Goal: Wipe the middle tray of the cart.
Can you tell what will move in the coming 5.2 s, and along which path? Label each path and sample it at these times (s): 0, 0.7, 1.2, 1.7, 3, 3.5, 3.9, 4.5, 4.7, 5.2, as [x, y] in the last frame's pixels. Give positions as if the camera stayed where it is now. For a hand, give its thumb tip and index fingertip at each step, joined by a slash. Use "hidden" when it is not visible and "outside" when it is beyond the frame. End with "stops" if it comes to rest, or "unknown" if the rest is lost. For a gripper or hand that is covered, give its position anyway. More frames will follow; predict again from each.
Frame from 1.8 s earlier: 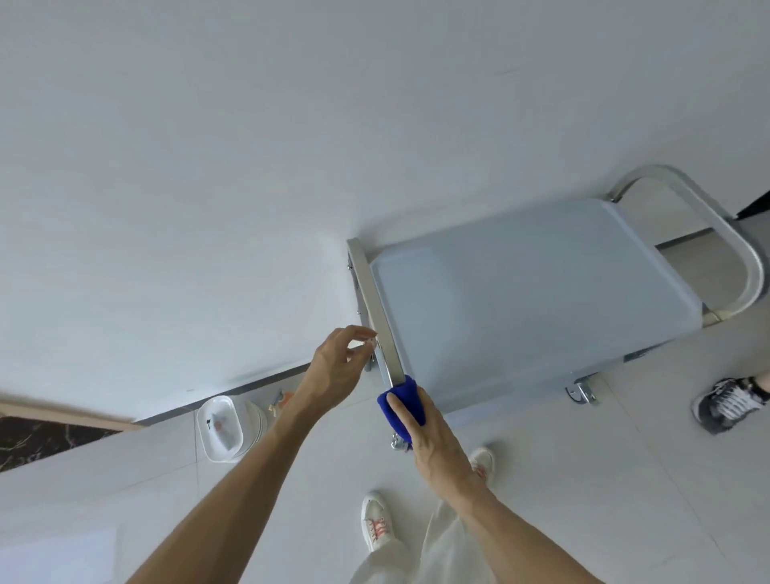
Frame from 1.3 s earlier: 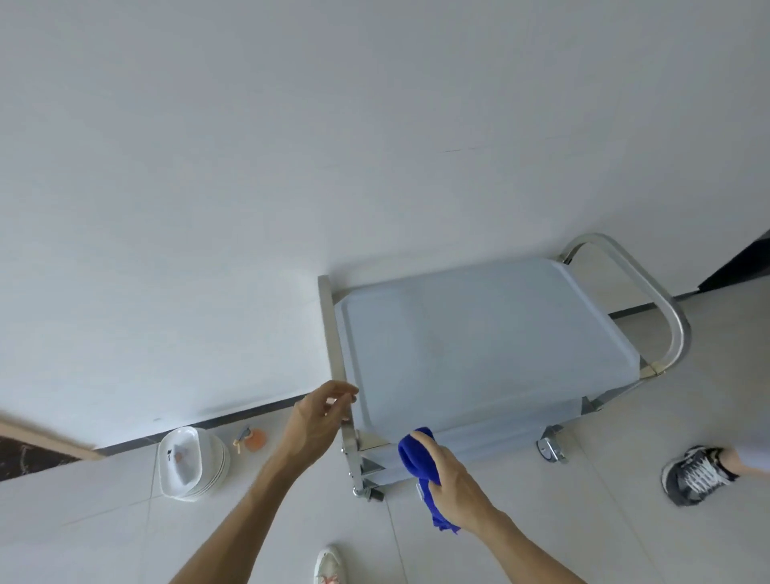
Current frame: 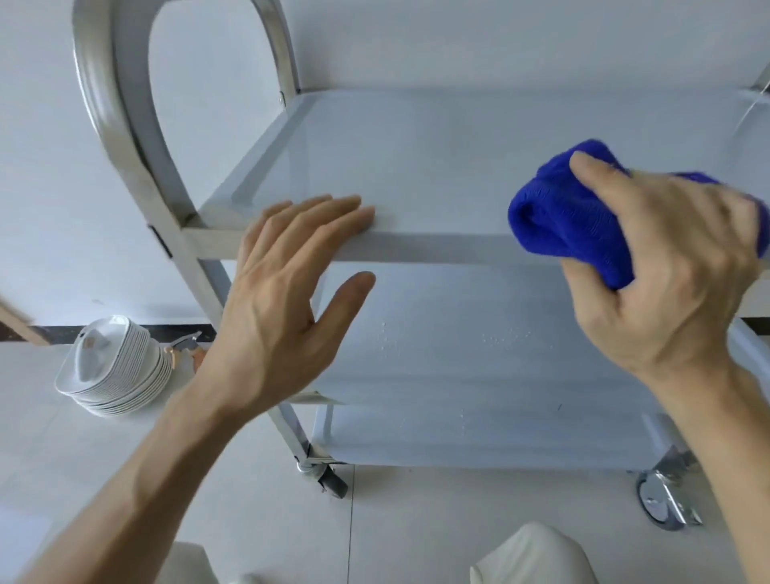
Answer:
blue cleaning cloth: [590, 217] [345, 360] [223, 279] [235, 311] [398, 383] [338, 377] [495, 379] [584, 379] [552, 378] [626, 381]
left hand: [365, 270]/[362, 217] [149, 171]/[150, 166] [146, 177]/[154, 188] [152, 175]/[165, 189] [253, 330]/[252, 334] [260, 328]/[257, 335] [269, 344]/[235, 391] [425, 354]/[420, 335] [427, 354]/[424, 344] [447, 349]/[446, 340]
right hand: [583, 227]/[597, 160] [349, 347]/[337, 305] [176, 299]/[218, 267] [198, 334]/[222, 294] [393, 403]/[357, 368] [330, 407]/[303, 361] [483, 407]/[460, 361] [554, 401]/[554, 349] [520, 400]/[521, 354] [594, 405]/[593, 351]

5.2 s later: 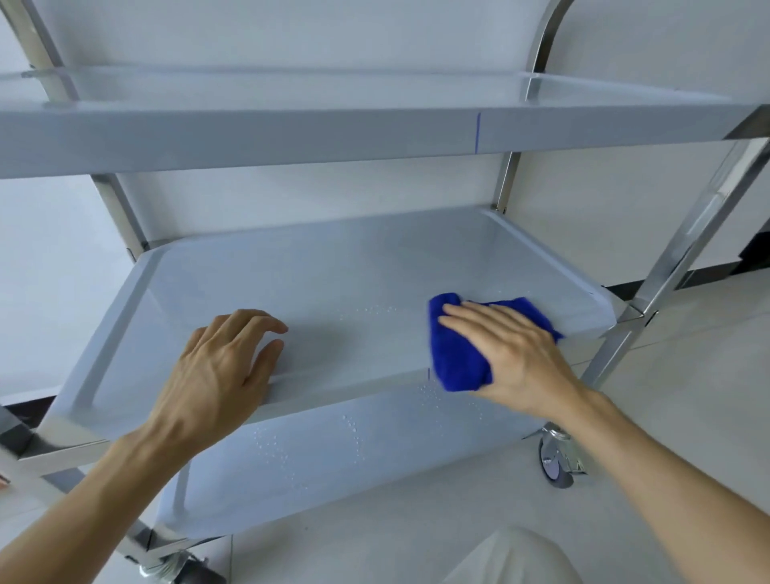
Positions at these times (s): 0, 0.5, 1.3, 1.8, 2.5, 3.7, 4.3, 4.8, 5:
blue cleaning cloth: [484, 341] [478, 336] [546, 327] [492, 285] [461, 260] [476, 240] [367, 259] [429, 267] [351, 293]
left hand: [274, 343]/[281, 336] [389, 329]/[397, 315] [366, 357]/[386, 335] [370, 346]/[379, 335] [367, 334]/[365, 316] [365, 330]/[364, 308] [363, 335]/[360, 315] [266, 333]/[269, 331] [255, 326]/[271, 326]
right hand: [461, 376]/[447, 316] [442, 390]/[439, 312] [508, 360]/[498, 310] [436, 270]/[452, 268] [416, 259]/[431, 256] [452, 239]/[459, 231] [343, 275]/[343, 248] [390, 267]/[398, 252] [313, 314]/[316, 281]

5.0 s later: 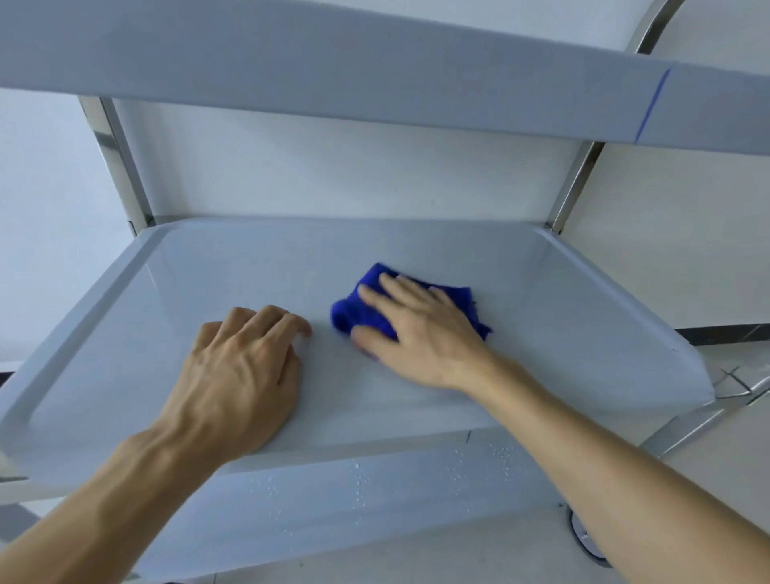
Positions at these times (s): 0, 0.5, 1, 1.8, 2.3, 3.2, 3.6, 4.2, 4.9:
blue cleaning cloth: [403, 311] [467, 263] [428, 250] [382, 282] [274, 345] [251, 350] [229, 353] [230, 311] [165, 254]
left hand: [288, 344]/[304, 340] [288, 348]/[302, 346] [288, 353]/[299, 353] [217, 355]/[233, 336] [94, 368]/[127, 346] [134, 324]/[159, 304] [315, 350]/[309, 303] [303, 294]/[296, 273] [208, 240]/[200, 235]
right hand: [356, 331]/[361, 289] [420, 260]/[438, 250] [412, 259]/[406, 240] [361, 300]/[357, 267] [246, 394]/[226, 336] [383, 302]/[388, 278] [390, 316]/[388, 290] [387, 316]/[381, 287] [371, 316]/[368, 288]

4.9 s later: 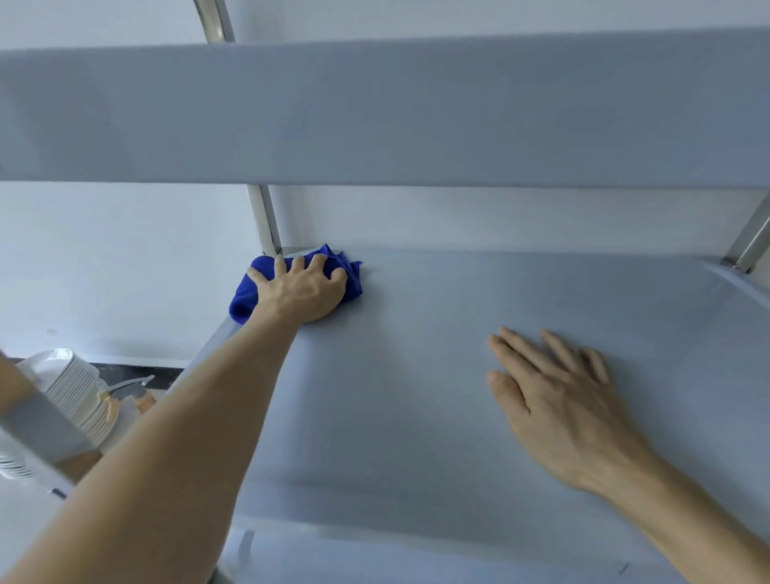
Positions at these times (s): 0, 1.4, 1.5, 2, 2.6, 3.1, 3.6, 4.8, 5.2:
blue cleaning cloth: [295, 284] [328, 516] [316, 553] [273, 523] [105, 553] [176, 555] outside [288, 568] [267, 577]
left hand: [332, 273]/[323, 267] outside/[401, 466] outside/[388, 458] [118, 425]/[178, 411] outside [13, 451]/[92, 448] [14, 443]/[90, 443] [119, 541]/[134, 496] [164, 543]/[179, 541]
right hand: [495, 368]/[488, 332] [494, 386]/[487, 377] [478, 407]/[469, 401] outside/[251, 454] [139, 569]/[55, 552] [199, 565]/[155, 567] [244, 571]/[202, 563] outside/[263, 570] outside/[228, 545]

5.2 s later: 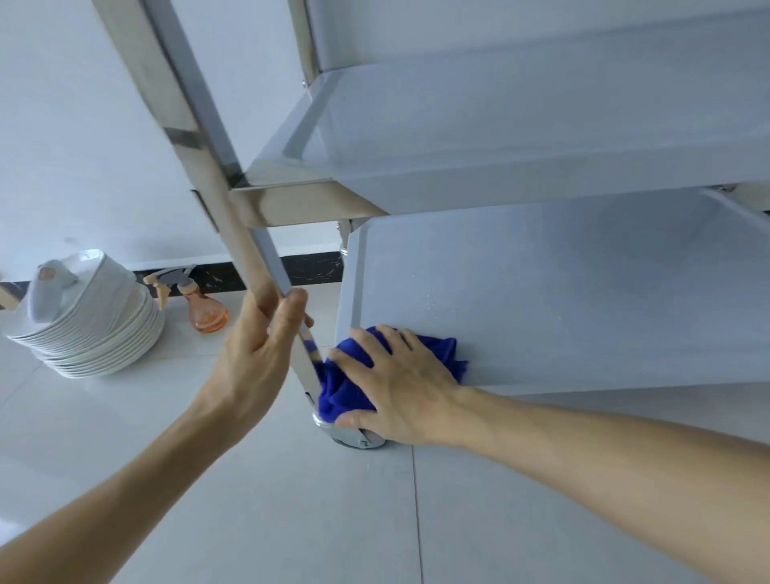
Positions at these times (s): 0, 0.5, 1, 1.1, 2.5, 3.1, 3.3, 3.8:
blue cleaning cloth: [379, 371] [499, 367] [499, 329] [512, 288] [402, 289] [372, 266] [377, 281] [361, 251]
left hand: [296, 294]/[303, 309] [304, 288]/[311, 305] [354, 377]/[322, 405] [391, 363]/[375, 373] [425, 369]/[422, 347] [420, 360]/[426, 325] stops
right hand: [335, 414]/[334, 349] [473, 404]/[458, 350] [471, 316]/[465, 309] [486, 280]/[484, 277] [399, 301]/[381, 288] [347, 276]/[347, 262] [377, 287]/[363, 275] [325, 261]/[332, 256]

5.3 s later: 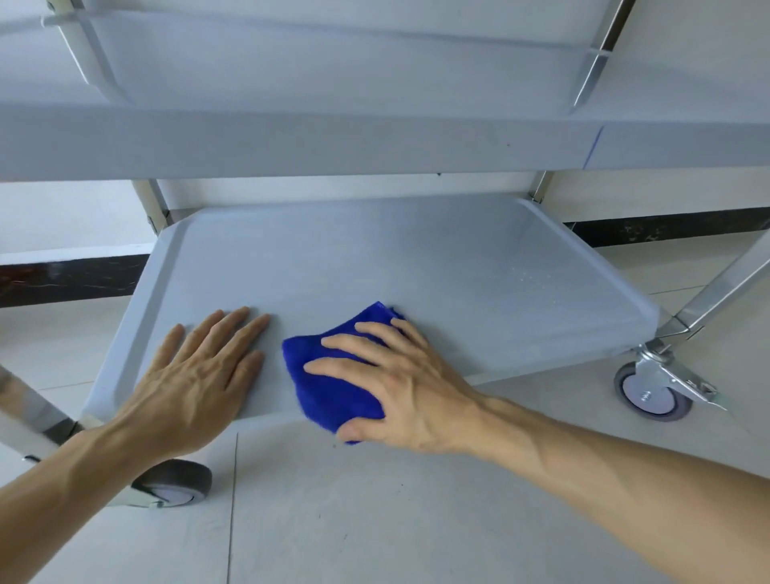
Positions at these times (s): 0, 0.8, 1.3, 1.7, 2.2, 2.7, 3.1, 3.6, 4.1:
blue cleaning cloth: [346, 371] [359, 365] [447, 368] [376, 380] [365, 356] [224, 296] [326, 225] [281, 229] [414, 258]
left hand: [245, 343]/[259, 300] [238, 358]/[257, 312] [204, 376]/[221, 334] unknown
right hand: [339, 437]/[314, 362] [360, 422]/[331, 356] [440, 422]/[417, 356] [367, 436]/[345, 367] [347, 371]/[340, 334] [203, 312]/[190, 290] [296, 218]/[307, 222] [263, 229]/[261, 219] [393, 260]/[391, 242]

